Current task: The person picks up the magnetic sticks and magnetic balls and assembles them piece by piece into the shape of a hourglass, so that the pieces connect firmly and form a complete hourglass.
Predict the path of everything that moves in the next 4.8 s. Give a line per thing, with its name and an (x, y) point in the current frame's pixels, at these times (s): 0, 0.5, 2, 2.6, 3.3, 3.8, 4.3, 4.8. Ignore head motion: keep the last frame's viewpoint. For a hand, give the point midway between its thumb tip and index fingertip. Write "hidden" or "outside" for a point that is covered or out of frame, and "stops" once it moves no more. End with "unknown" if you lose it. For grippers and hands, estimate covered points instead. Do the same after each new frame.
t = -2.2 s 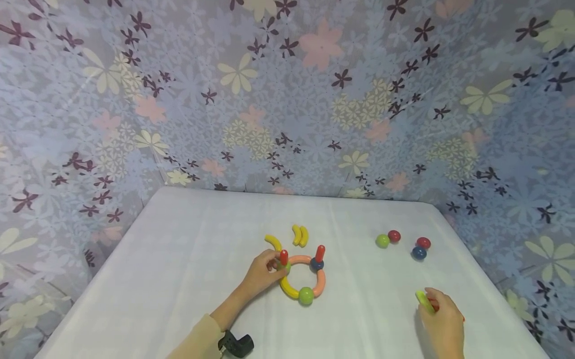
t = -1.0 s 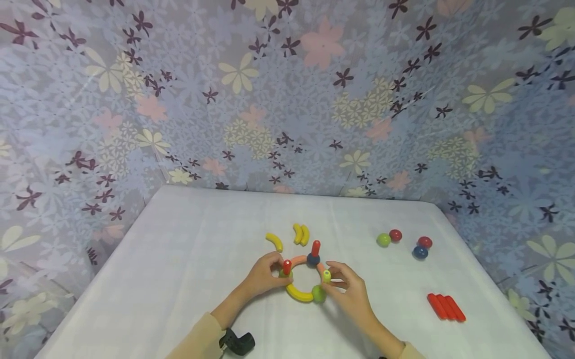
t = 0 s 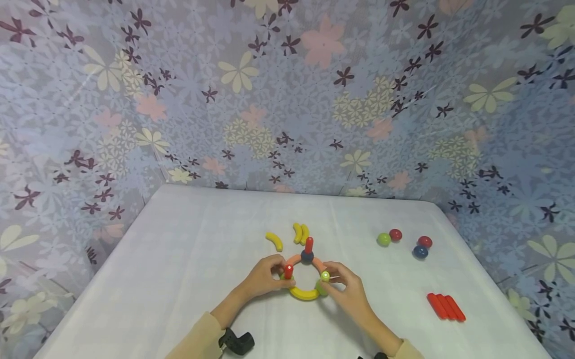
blue magnetic ball: (420, 252) (420, 252) (420, 251) (360, 246) (327, 264) (325, 266) (314, 262) (309, 265)
left hand: (299, 277) (300, 278) (300, 278) (298, 271) (297, 269) (299, 268) (307, 269) (309, 271)
right hand: (328, 273) (331, 269) (424, 247) (365, 245) (330, 263) (328, 265) (321, 264) (320, 268)

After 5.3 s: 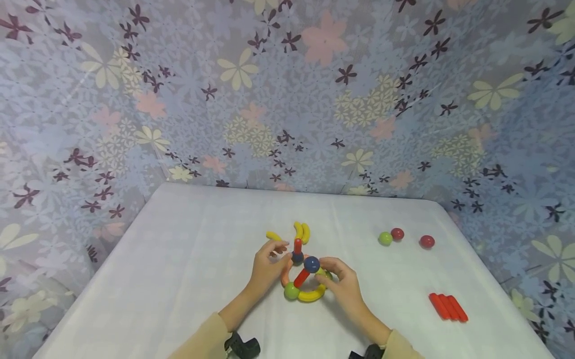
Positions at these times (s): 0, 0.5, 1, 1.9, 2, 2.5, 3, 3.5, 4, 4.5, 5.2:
red magnetic stick: (458, 308) (458, 308) (458, 308) (458, 308) (458, 308) (458, 308) (458, 308) (458, 308) (456, 308) (453, 296) (382, 250)
left hand: (300, 250) (305, 246) (308, 256) (306, 261) (306, 262) stops
right hand: (324, 266) (327, 261) (326, 257) (328, 252) (337, 246) (377, 230) (427, 247) (469, 289) (466, 294) (461, 284) (390, 240)

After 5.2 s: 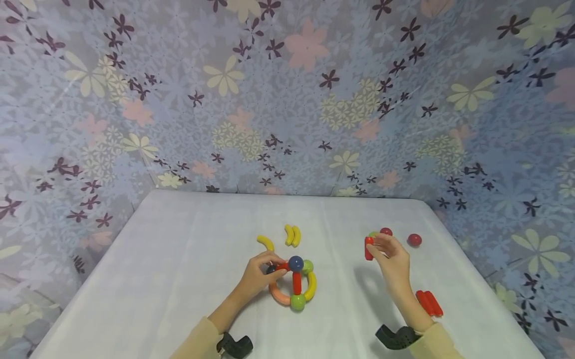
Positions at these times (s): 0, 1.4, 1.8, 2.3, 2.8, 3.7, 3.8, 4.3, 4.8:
red magnetic stick: (368, 248) (290, 250) stops
red magnetic stick: (434, 304) (434, 304) (434, 304) (434, 304) (434, 304) (437, 303) (435, 297) (385, 262) (329, 242)
right hand: (377, 239) (318, 241) (360, 248) (419, 266) (443, 283) (441, 287) (440, 283) (391, 250) (337, 233)

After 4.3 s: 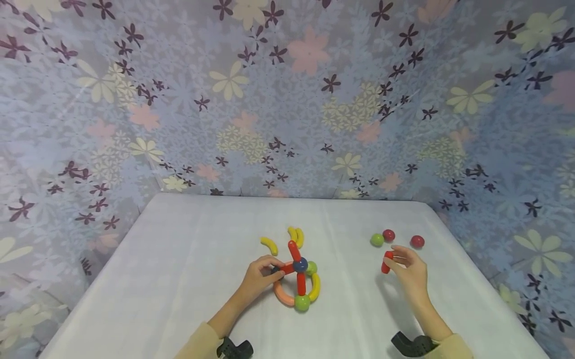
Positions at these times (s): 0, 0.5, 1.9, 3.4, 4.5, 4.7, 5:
red magnetic stick: (387, 262) (332, 242) (308, 252) stops
red magnetic ball: (417, 241) (417, 241) (417, 241) (418, 240) (332, 221) (310, 223) (291, 232)
right hand: (393, 251) (340, 233) (368, 215) (423, 236) (337, 217) (317, 219) (297, 227)

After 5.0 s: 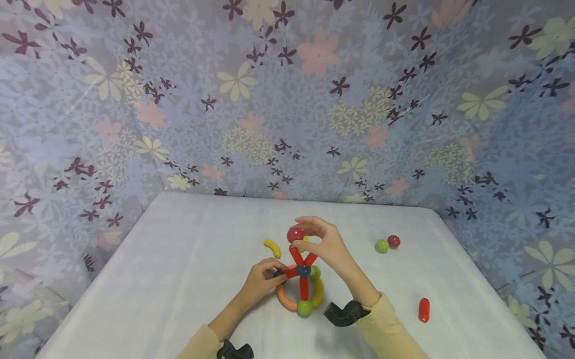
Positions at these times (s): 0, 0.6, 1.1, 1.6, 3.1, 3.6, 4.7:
red magnetic ball: (296, 235) (289, 241) (289, 240) (289, 241) (289, 241) (289, 241) (282, 243)
green magnetic ball: (382, 245) (382, 245) (382, 245) hidden (344, 221) (321, 242) (317, 236)
left hand: (295, 272) (296, 271) (295, 272) (296, 272) (296, 272) (296, 272) (302, 256)
right hand: (302, 230) (296, 234) (339, 213) (381, 221) (350, 215) (324, 235) (320, 237)

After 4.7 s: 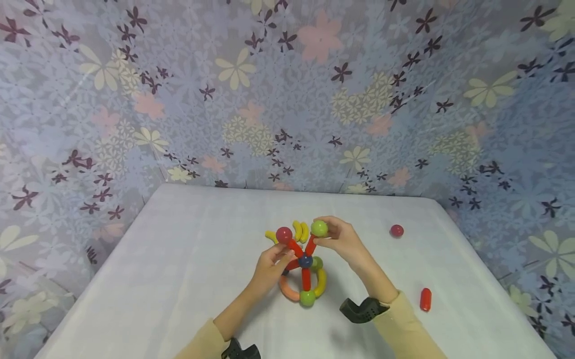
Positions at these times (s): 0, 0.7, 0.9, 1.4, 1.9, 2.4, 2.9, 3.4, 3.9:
yellow curved magnetic stick: (305, 232) (305, 232) (305, 232) (305, 232) (303, 229) (314, 232) (309, 203) (305, 210) (300, 220)
right hand: (322, 229) (320, 230) (322, 224) (324, 220) (311, 227) (327, 225) (322, 202) (317, 208) (311, 213)

